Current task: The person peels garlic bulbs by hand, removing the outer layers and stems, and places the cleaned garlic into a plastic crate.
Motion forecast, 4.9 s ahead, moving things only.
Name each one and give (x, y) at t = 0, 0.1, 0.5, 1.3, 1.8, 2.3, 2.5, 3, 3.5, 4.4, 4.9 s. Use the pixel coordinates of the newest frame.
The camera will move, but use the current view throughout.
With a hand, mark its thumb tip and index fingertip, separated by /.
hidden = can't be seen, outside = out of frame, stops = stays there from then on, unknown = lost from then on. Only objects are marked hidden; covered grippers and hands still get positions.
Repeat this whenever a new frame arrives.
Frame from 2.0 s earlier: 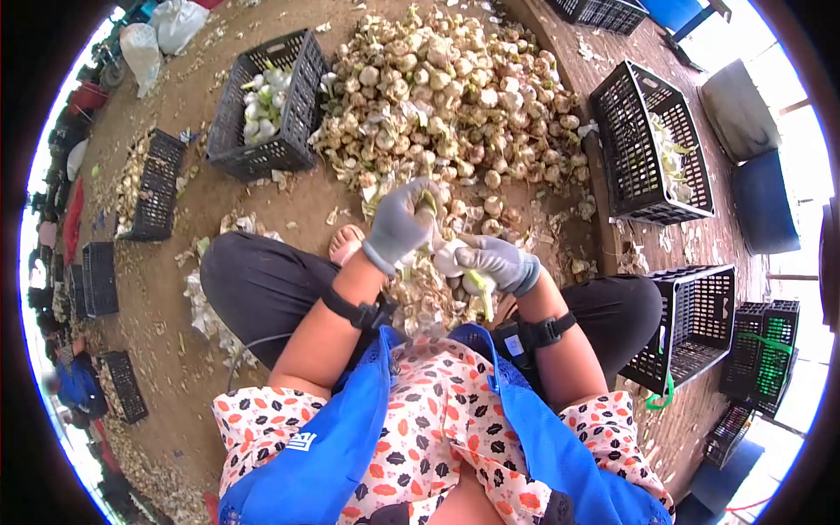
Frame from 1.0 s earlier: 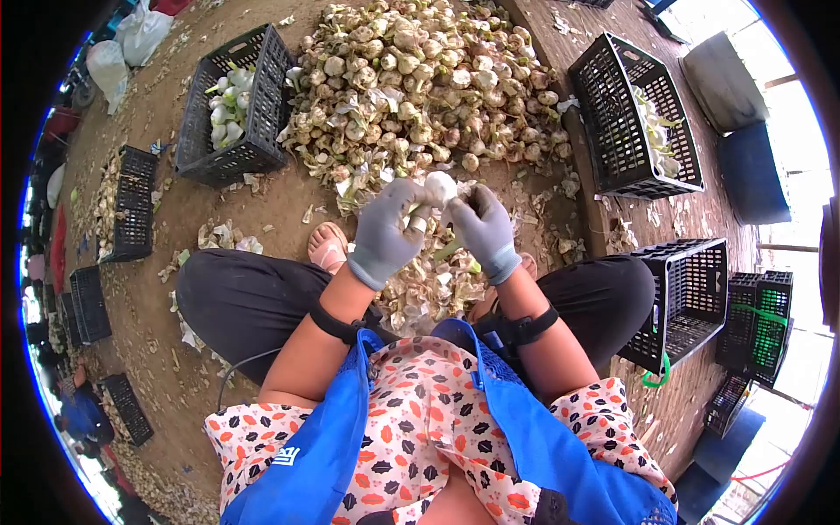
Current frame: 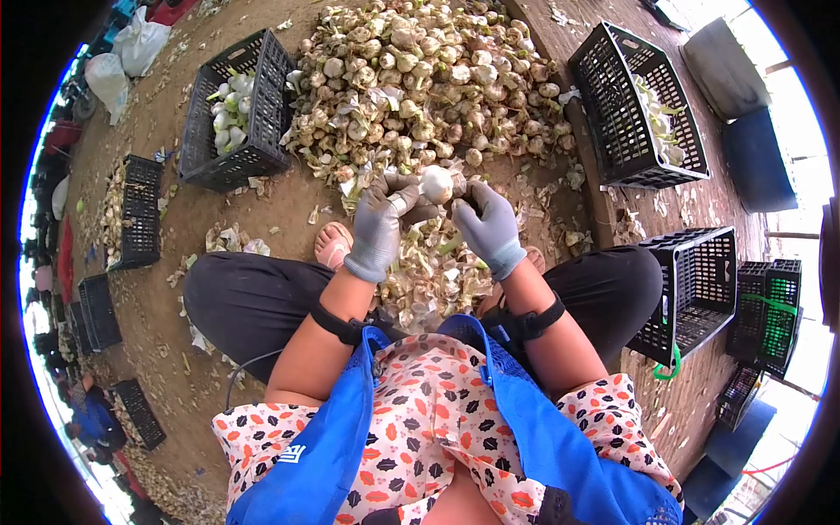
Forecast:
peeled garlic bulb with long green stem: (450, 243) hidden hidden hidden hidden (504, 201) (479, 228) (466, 231) (462, 245) (466, 234) (461, 236)
left hand: (415, 190)/(418, 185) (419, 192)/(421, 185) (421, 195)/(420, 191) (416, 193)/(418, 187) (414, 191)/(414, 186) (408, 205)/(423, 187) (422, 203)/(433, 188) (431, 202)/(432, 190) (423, 209)/(427, 204) (400, 196)/(410, 185) (403, 196)/(414, 180)
right hand: (450, 202)/(461, 205) (445, 205)/(461, 208) (450, 205)/(462, 209) (441, 213)/(458, 199) (451, 207)/(462, 202) (517, 167)/(517, 164) (481, 190)/(478, 169) (468, 192)/(475, 189) (457, 209)/(464, 202) (468, 192)/(466, 191) (463, 191)/(462, 170)

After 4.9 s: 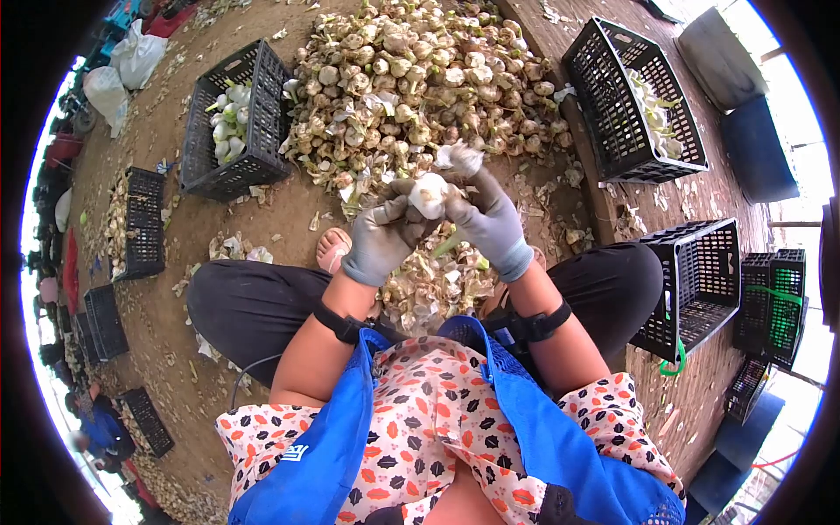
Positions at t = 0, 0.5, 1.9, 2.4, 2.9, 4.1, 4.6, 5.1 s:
white garlic bulb with short stem: (429, 194) (455, 190) (606, 106) hidden hidden hidden hidden hidden
peeled garlic bulb with long green stem: (454, 238) (464, 221) (627, 108) hidden hidden hidden hidden hidden
garlic bulb with green stem: hidden hidden hidden hidden hidden (447, 204) (462, 205) (447, 232)
left hand: (395, 200)/(406, 184) (426, 203)/(430, 190) (362, 161)/(357, 151) (361, 162)/(355, 151) (401, 171)/(390, 159) (421, 192)/(423, 158) (435, 233)/(450, 228) (396, 237)/(389, 212)
right hand: (454, 193)/(453, 173) (471, 194)/(466, 179) (642, 107)/(620, 87) (518, 169)/(519, 148) (440, 157)/(446, 133) (454, 219)/(456, 202) (479, 180)/(455, 187) (451, 202)/(441, 178)

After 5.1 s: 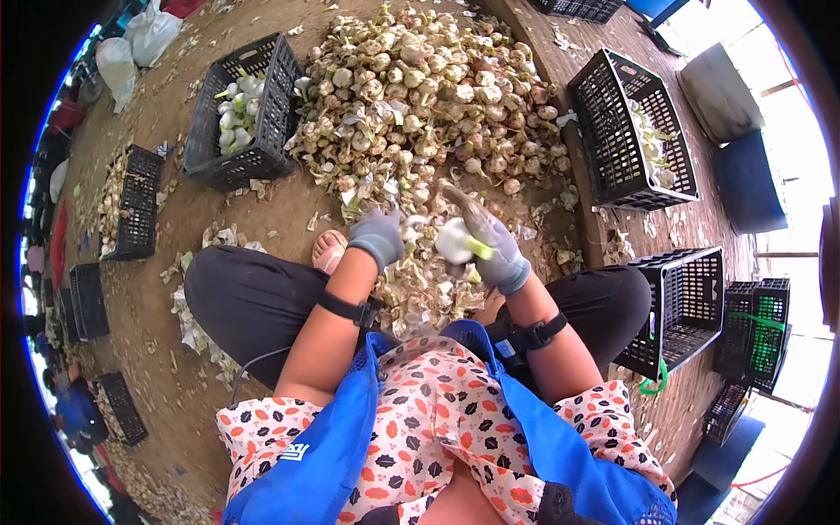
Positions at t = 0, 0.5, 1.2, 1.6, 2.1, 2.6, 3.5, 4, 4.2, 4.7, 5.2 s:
garlic bulb with green stem: (455, 241) (448, 187) (452, 193) (446, 187) (452, 189) (451, 191) (451, 191) (436, 188) (470, 216) (536, 211) (530, 208)
left hand: (398, 243)/(393, 218) (428, 193)/(427, 178) (441, 213)/(442, 204) (427, 200)/(422, 192) (435, 210)/(431, 202) (432, 208)/(424, 198) (432, 207)/(423, 200) (405, 190)/(409, 183) (445, 223)/(448, 213) (409, 246)/(394, 215) (424, 302)/(422, 299)
right hand: (463, 213)/(453, 190) (505, 193)/(495, 180) (468, 213)/(474, 217) (474, 204)/(474, 210) (480, 207)/(480, 211) (454, 207)/(465, 191) (469, 209)/(468, 195) (514, 185)/(508, 185) (453, 218)/(459, 189) (558, 191)/(543, 184) (552, 188)/(540, 184)

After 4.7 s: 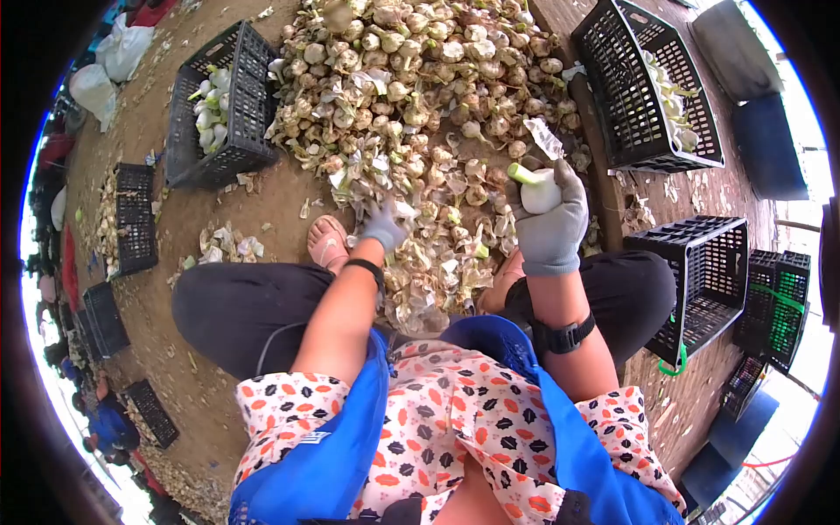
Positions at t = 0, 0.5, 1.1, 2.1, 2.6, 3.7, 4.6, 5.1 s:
garlic bulb with green stem: (539, 192) (532, 188) (476, 225) (465, 237) (459, 244) hidden (454, 236) (450, 242)
garlic bulb with green stem: hidden hidden (427, 182) (435, 204) (441, 196) (440, 193) (449, 183) (433, 204)
left hand: (406, 226)/(387, 193) (427, 286)/(426, 281) (415, 175)/(414, 157) (408, 188)/(395, 148) (415, 216)/(429, 211) (400, 183)/(410, 156) (398, 199)/(402, 168) (405, 197)/(407, 157)
right hand: (565, 166)/(547, 158) (558, 163)/(543, 158) (468, 183)/(457, 186) (431, 226)/(451, 181) (459, 188)/(434, 197) (431, 217)/(458, 176) (455, 195)/(443, 172) (423, 224)/(455, 182)

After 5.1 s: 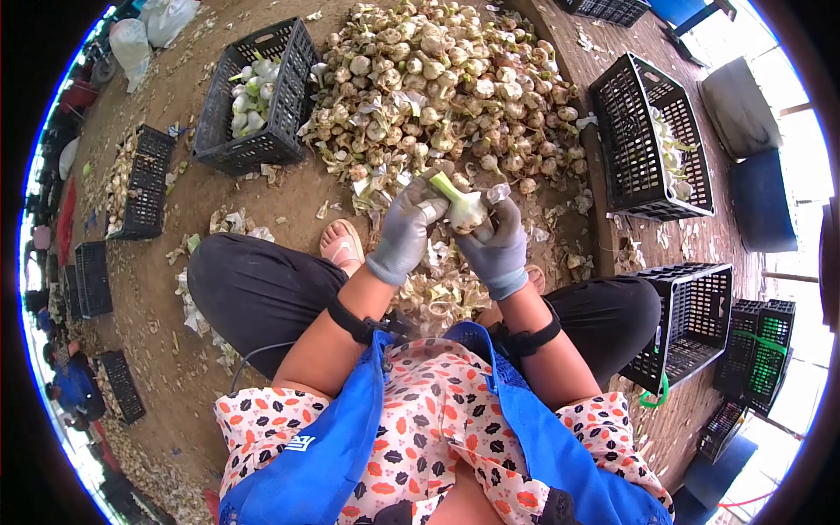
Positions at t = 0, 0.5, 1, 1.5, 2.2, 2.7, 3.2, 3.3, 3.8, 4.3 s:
garlic bulb with green stem: (475, 248) (471, 252) (466, 256) (463, 303) (487, 261) (486, 259) (479, 292) (475, 302) (478, 250) (517, 222)
garlic bulb with green stem: (466, 211) (470, 210) (468, 214) (441, 281) (473, 225) (471, 220) (451, 263) (445, 277) (464, 212) (443, 175)
left hand: (445, 201)/(450, 168) (452, 200)/(451, 167) (438, 209)/(442, 189) (424, 203)/(437, 191) (458, 230)/(457, 206) (457, 218)/(459, 206) (453, 214)/(450, 209) (453, 226)/(455, 218) (455, 224)/(464, 204) (418, 179)/(434, 171)
right hand: (453, 229)/(488, 196) (454, 227)/(492, 194) (466, 228)/(454, 208) (459, 267)/(424, 275) (484, 216)/(462, 221) (479, 208)/(464, 218) (471, 252)/(450, 270) (461, 261)/(448, 284) (479, 209)/(474, 228) (549, 186)/(531, 183)

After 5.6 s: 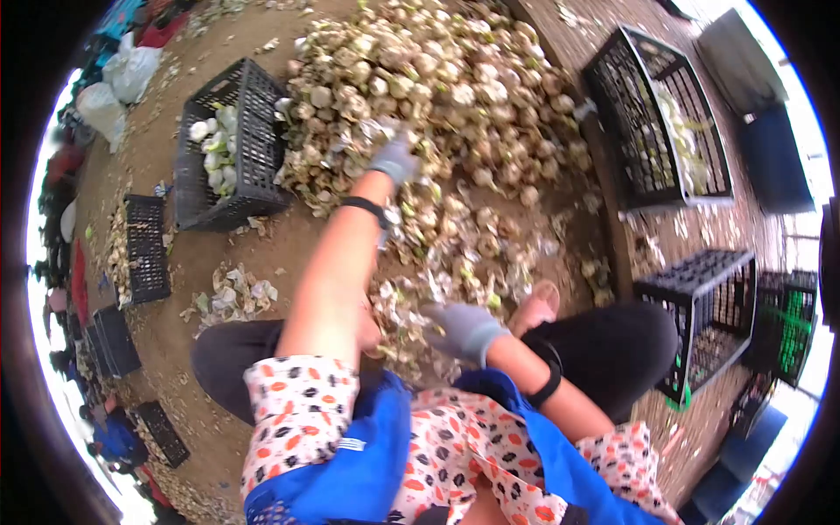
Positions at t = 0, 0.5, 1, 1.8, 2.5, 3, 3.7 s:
garlic bulb with brown papery skin: hidden (449, 191) (455, 259) (461, 281) (466, 265) (439, 260) (392, 232)
left hand: (414, 159)/(406, 129) (432, 181)/(432, 169) (435, 236)/(445, 211) (423, 311)/(438, 305) (447, 310)/(449, 275) (415, 281)/(413, 265) (366, 258)/(378, 241)
right hand: (427, 336)/(427, 311) (437, 297)/(442, 262) (447, 280)/(480, 245) (496, 258)/(453, 254) (486, 250)/(478, 231) (480, 264)/(473, 261) (484, 264)/(494, 226)

